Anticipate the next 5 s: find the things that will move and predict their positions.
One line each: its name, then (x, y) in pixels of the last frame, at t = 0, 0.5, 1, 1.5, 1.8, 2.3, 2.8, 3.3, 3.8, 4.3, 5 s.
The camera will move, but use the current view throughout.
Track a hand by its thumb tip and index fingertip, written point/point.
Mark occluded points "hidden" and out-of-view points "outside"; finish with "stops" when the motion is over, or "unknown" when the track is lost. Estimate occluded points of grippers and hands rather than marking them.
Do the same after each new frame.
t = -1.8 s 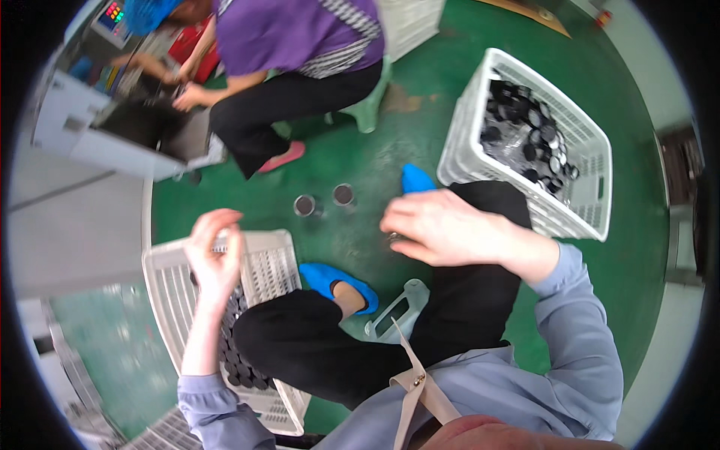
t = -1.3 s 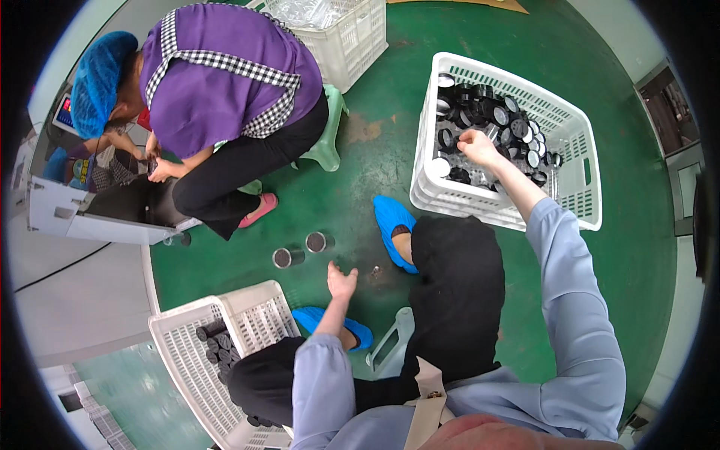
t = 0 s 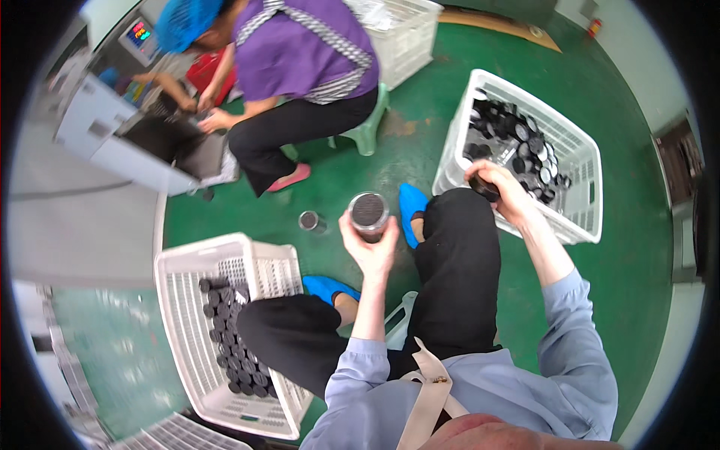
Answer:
clear jar of dark contents: (369, 217) (379, 272) (383, 286) (383, 283) (397, 285) (392, 277) (401, 276) (404, 276) (398, 268) (409, 273) (418, 290)
black screw lid: (484, 187) (448, 199) (390, 273) (393, 269) (403, 275) (402, 261) (412, 256) (412, 260) (409, 248) (413, 261) (424, 271)
left hand: (392, 220)/(362, 207) (411, 259)/(370, 240) (426, 271)/(385, 239) (427, 264)/(382, 237) (437, 274)/(402, 242) (434, 265)/(394, 236) (433, 265)/(403, 242) (437, 269)/(406, 235) (430, 257)/(398, 239) (434, 265)/(409, 239) (455, 287)/(431, 250)
right hand: (483, 171)/(469, 175) (448, 203)/(430, 183) (387, 281)/(361, 257) (383, 268)/(367, 248) (392, 275)/(382, 259) (385, 247)/(385, 246) (393, 249)/(392, 237) (395, 250)/(394, 241) (390, 244)/(393, 235) (396, 261)/(397, 251) (402, 265)/(408, 265)

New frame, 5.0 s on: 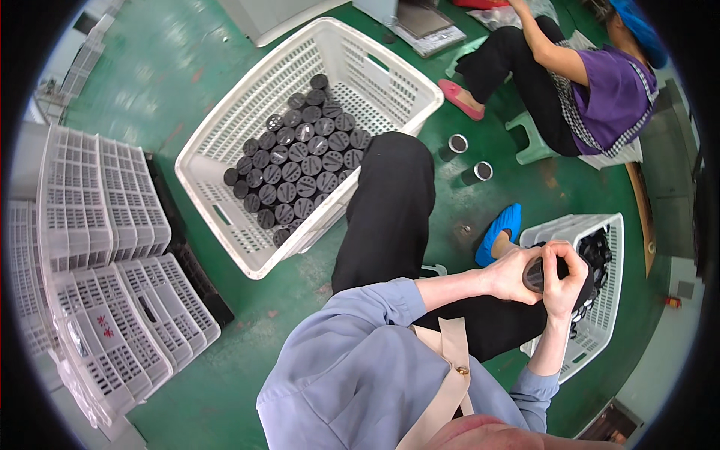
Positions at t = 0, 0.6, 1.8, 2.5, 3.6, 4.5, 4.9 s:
clear jar of dark contents: (536, 274) (351, 64) (334, 89) hidden hidden (334, 95) (334, 95)
black screw lid: (552, 269) (352, 39) (334, 85) hidden hidden (334, 91) (334, 91)
clear jar of dark contents: (477, 173) (477, 173) (477, 173) (477, 173) (459, 173) (529, 214) (526, 239)
black screw lid: hidden hidden hidden hidden (560, 255) (582, 263) (563, 251)
left hand: (537, 299)/(548, 262) (375, 61)/(344, 40) (344, 97)/(343, 85) (476, 213)/(471, 207) (466, 186)/(460, 161) (533, 229)/(537, 199) (530, 257)/(534, 217)
right hand: (546, 251)/(549, 254) (582, 188)/(578, 179) (548, 214)/(550, 198) (606, 243)/(605, 239) (558, 253)/(558, 256) (585, 266)/(588, 258) (545, 254)/(569, 220)

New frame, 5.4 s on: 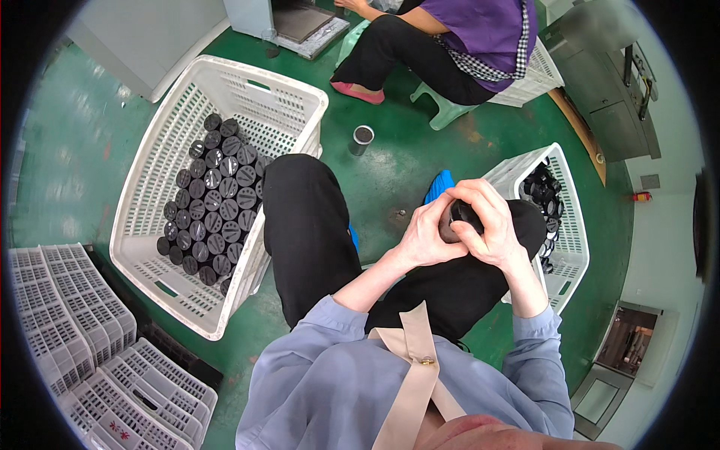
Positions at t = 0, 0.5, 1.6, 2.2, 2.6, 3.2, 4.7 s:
clear jar of dark contents: (452, 224) (465, 233) (460, 224) (468, 239) (465, 240) (458, 223) (470, 248)
black screw lid: (467, 217) (476, 228) (470, 216) (481, 230) (479, 229) (473, 213) (485, 241)
left hand: (469, 242)/(460, 192) (468, 253)/(474, 213) (466, 240)/(462, 200) (476, 266)/(484, 225) (474, 258)/(479, 219) (470, 239)/(458, 205) (489, 271)/(481, 215)
right hand: (454, 225)/(455, 192) (460, 232)/(459, 203) (460, 210)/(463, 192) (466, 230)/(464, 213) (468, 228)/(470, 208) (461, 197)/(464, 197) (474, 236)/(477, 225)

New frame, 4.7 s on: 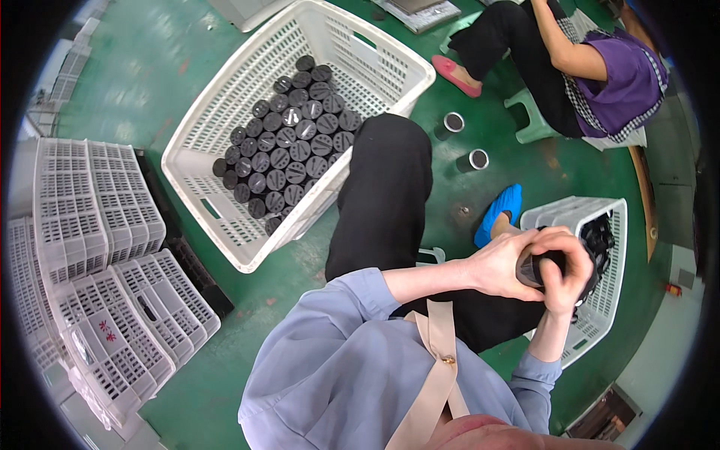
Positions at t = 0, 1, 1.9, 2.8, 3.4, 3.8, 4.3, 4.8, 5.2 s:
clear jar of dark contents: (529, 268) (338, 69) hidden hidden hidden hidden (340, 83) stops
black screw lid: (548, 265) (340, 65) hidden hidden hidden hidden (340, 81) stops
clear jar of dark contents: (472, 162) (472, 162) (472, 162) (472, 162) (473, 158) (539, 170) (553, 225) (541, 238) (537, 244)
black screw lid: hidden hidden hidden hidden (569, 279) (575, 261) (605, 243) (558, 241) (555, 243)
left hand: (536, 296)/(547, 240) (347, 91)/(353, 73) (415, 44)/(408, 45) (444, 192)/(435, 166) (466, 170)/(454, 144) (522, 178)/(518, 151) (538, 239)/(541, 199) (539, 261)/(552, 215) (540, 267)/(554, 218)
right hand: (540, 257)/(545, 248) (557, 184)/(558, 180) (550, 205)/(557, 196) (558, 287)/(555, 294) (572, 285)/(573, 281) (587, 257)/(574, 246) (595, 250)/(610, 225) (538, 251)/(561, 208) (543, 245)/(555, 212)

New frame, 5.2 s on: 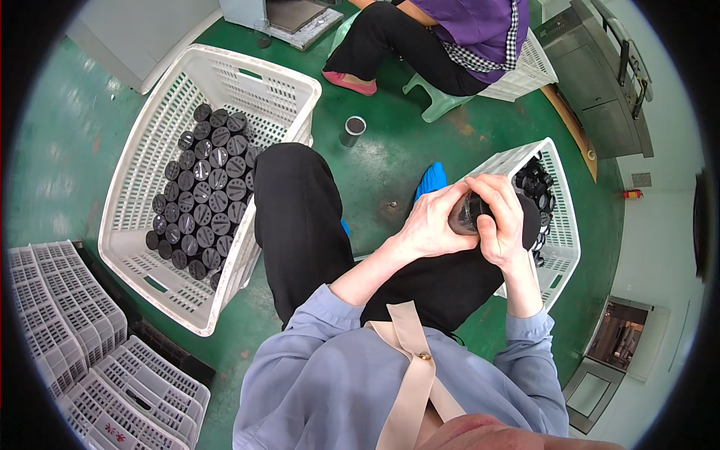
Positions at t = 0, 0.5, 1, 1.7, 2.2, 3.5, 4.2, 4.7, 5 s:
clear jar of dark contents: (464, 216) (464, 221) (465, 229) (467, 220) (467, 233) (474, 241) (465, 227) stops
black screw lid: (481, 209) (481, 213) (483, 224) (484, 213) (486, 229) (492, 237) (483, 221) (482, 222) (481, 215)
left hand: (478, 235)/(476, 185) (478, 233)/(472, 189) (477, 248)/(475, 219) (477, 238)/(470, 198) (476, 255)/(482, 219) (481, 263)/(485, 231) (476, 238)/(470, 205) (472, 250)/(474, 214) (477, 234)/(469, 200)
right hand: (469, 215)/(472, 180) (469, 212)/(474, 183) (471, 225)/(466, 209) (483, 193)/(477, 194) (465, 233)/(467, 218) (483, 236)/(481, 218) (475, 209)/(477, 199) (471, 229)/(476, 191) (473, 200)/(475, 196)

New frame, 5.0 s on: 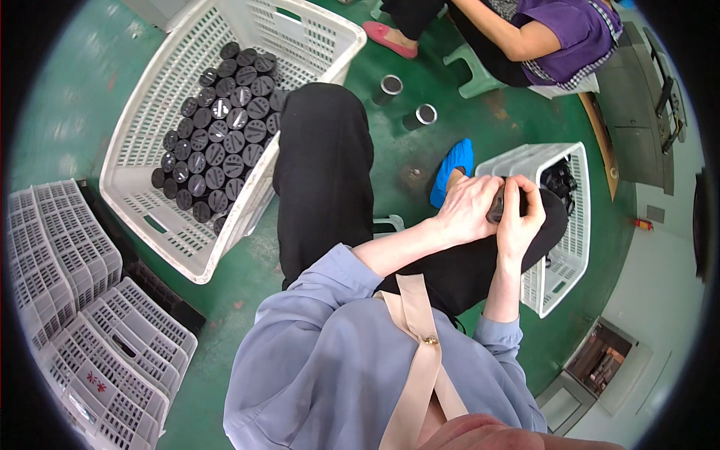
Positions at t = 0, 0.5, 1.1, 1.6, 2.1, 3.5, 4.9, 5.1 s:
clear jar of dark contents: (497, 205) (499, 205) (488, 238) (500, 250) (498, 235) (279, 87) hidden hidden
black screw lid: (514, 201) (515, 201) (525, 228) (529, 242) (516, 231) (282, 81) hidden hidden
left hand: (505, 220)/(505, 184) (504, 225)/(500, 188) (506, 257)/(515, 230) (511, 272)/(524, 237) (509, 258)/(516, 205) (292, 94)/(296, 82) (569, 335)/(563, 324) (583, 201)/(587, 201)
right hand: (509, 185)/(512, 181) (505, 188)/(510, 178) (519, 225)/(523, 202) (524, 220)/(525, 226) (510, 216)/(512, 205) (520, 144)/(520, 136) (539, 229)/(539, 229) (535, 230)/(540, 231)

